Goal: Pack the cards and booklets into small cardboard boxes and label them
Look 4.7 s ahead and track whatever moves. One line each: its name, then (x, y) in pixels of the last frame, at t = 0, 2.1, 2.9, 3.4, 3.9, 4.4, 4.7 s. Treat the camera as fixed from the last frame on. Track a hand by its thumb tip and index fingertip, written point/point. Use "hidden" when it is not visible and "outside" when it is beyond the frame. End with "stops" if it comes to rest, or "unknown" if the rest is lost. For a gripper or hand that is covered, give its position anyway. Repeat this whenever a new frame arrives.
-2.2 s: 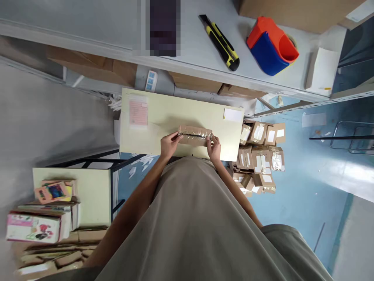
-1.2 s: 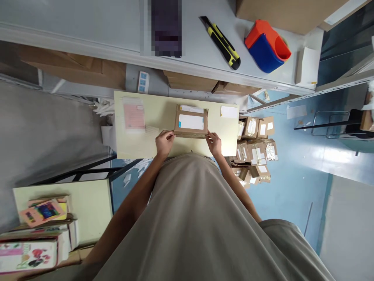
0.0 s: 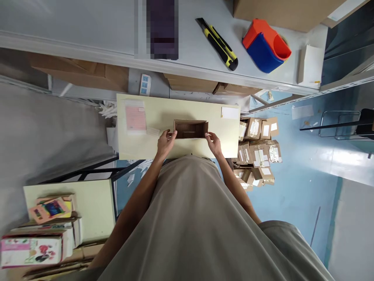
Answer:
pink booklet in translucent sleeve: (136, 117) (144, 122) (195, 116) (198, 128) (199, 126) (195, 131) (194, 133)
left hand: (175, 131)/(172, 131) (129, 116)/(143, 121) (181, 119)/(181, 118) (186, 126)/(191, 124) (188, 124)/(192, 123) (184, 130)/(189, 131) (183, 133)/(188, 132)
right hand: (206, 132)/(206, 133) (148, 129)/(159, 129) (202, 131)/(201, 125) unknown

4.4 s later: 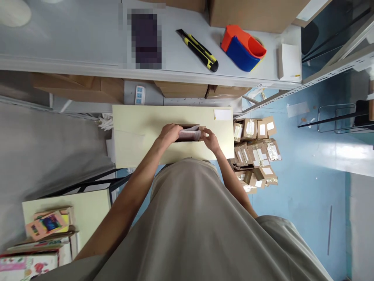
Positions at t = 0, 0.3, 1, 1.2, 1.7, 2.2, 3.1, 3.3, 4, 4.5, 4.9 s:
small brown cardboard box: (189, 134) (186, 136) (183, 134) (183, 133) (183, 134) (189, 135) (198, 139) (198, 139) (191, 142) (166, 142) (153, 139)
orange and blue tape dispenser: (243, 48) (243, 48) (243, 48) (243, 48) (243, 48) (243, 48) (238, 49) (237, 47) (200, 125) (182, 133) (175, 145)
left hand: (178, 134)/(183, 134) (177, 137)/(182, 135) (181, 145)/(178, 134) (177, 140)/(172, 127) (172, 136)/(171, 133) (175, 136)/(176, 135) (229, 68)/(230, 65) (233, 75)/(234, 75) (192, 136)/(191, 135) (169, 138)/(174, 137) (150, 134)/(160, 139)
right hand: (201, 136)/(201, 130) (202, 134)/(203, 129) (190, 141)/(191, 135) (195, 139)/(192, 136) (199, 136)/(195, 132) (204, 136)/(201, 135) (240, 55)/(243, 45) (238, 58)/(240, 51) (199, 136)/(202, 132) (176, 143)/(185, 139) (169, 153)/(180, 147)

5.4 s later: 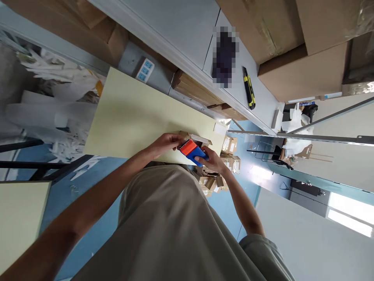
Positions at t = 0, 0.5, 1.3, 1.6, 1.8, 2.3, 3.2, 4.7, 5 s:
small brown cardboard box: (194, 142) (189, 141) (191, 140) (191, 140) (190, 140) (197, 143) (200, 145) stops
orange and blue tape dispenser: (193, 152) (196, 155) (205, 149) (204, 149) (203, 149) (201, 152) (207, 149) (215, 151) (227, 142)
left hand: (188, 140)/(185, 145) (183, 146)/(181, 148) (183, 136)/(181, 139) (183, 137)/(182, 139) (182, 139)/(179, 137) (189, 150)/(194, 141) (186, 148)/(188, 139) (189, 140)/(187, 141) (189, 140)/(187, 141)
right hand: (193, 157)/(198, 154) (192, 156)/(200, 157) (200, 149)/(212, 153) (198, 148)/(210, 152) (197, 148)/(209, 152) (197, 153)/(208, 153) (206, 150)/(211, 149) (216, 152)/(218, 151) unknown

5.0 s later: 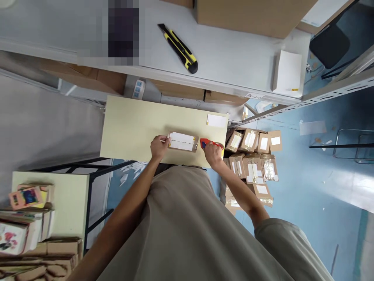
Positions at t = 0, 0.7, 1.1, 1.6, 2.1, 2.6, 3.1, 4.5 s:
small brown cardboard box: (182, 141) (185, 148) (185, 148) (183, 143) (183, 142) (183, 131) (176, 134) (176, 134)
orange and blue tape dispenser: (210, 133) (230, 65) (226, 47) (228, 52) stops
left hand: (169, 138)/(167, 140) (218, 91)/(225, 86) (205, 95)/(209, 95) (172, 138)/(171, 144) (172, 139)/(172, 140) (167, 139)/(169, 135) (157, 144)/(159, 136) (206, 129)/(206, 126)

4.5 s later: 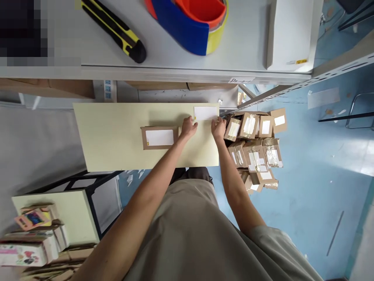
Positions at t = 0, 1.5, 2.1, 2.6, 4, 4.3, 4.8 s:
white shipping label: (206, 114) (213, 113) (224, 113) hidden (147, 157) (114, 160) (55, 169)
left hand: (195, 124)/(196, 121) (209, 117)/(213, 114) (211, 121)/(217, 113) (215, 127)/(214, 116) (138, 189)/(146, 182) (102, 194)/(116, 187) (43, 204)/(63, 197)
right hand: (214, 120)/(215, 118) (216, 113)/(219, 108) (226, 112)/(224, 117) unknown

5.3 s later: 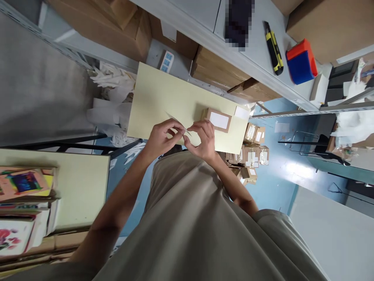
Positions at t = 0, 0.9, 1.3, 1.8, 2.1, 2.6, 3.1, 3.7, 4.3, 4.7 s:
white shipping label: (181, 127) (187, 121) (206, 122) (220, 123) (228, 126) (226, 127) (229, 129) (219, 124) (216, 120) (216, 120)
left hand: (185, 132)/(183, 132) (140, 116)/(139, 116) unknown
right hand: (184, 135)/(183, 129) (204, 124)/(202, 128) (214, 127)/(211, 131) (225, 125)/(221, 129) (230, 126)/(227, 130) (238, 129)/(234, 132) (236, 129)/(230, 134) (229, 126)/(228, 132) (224, 123)/(222, 126) (223, 123)/(222, 126)

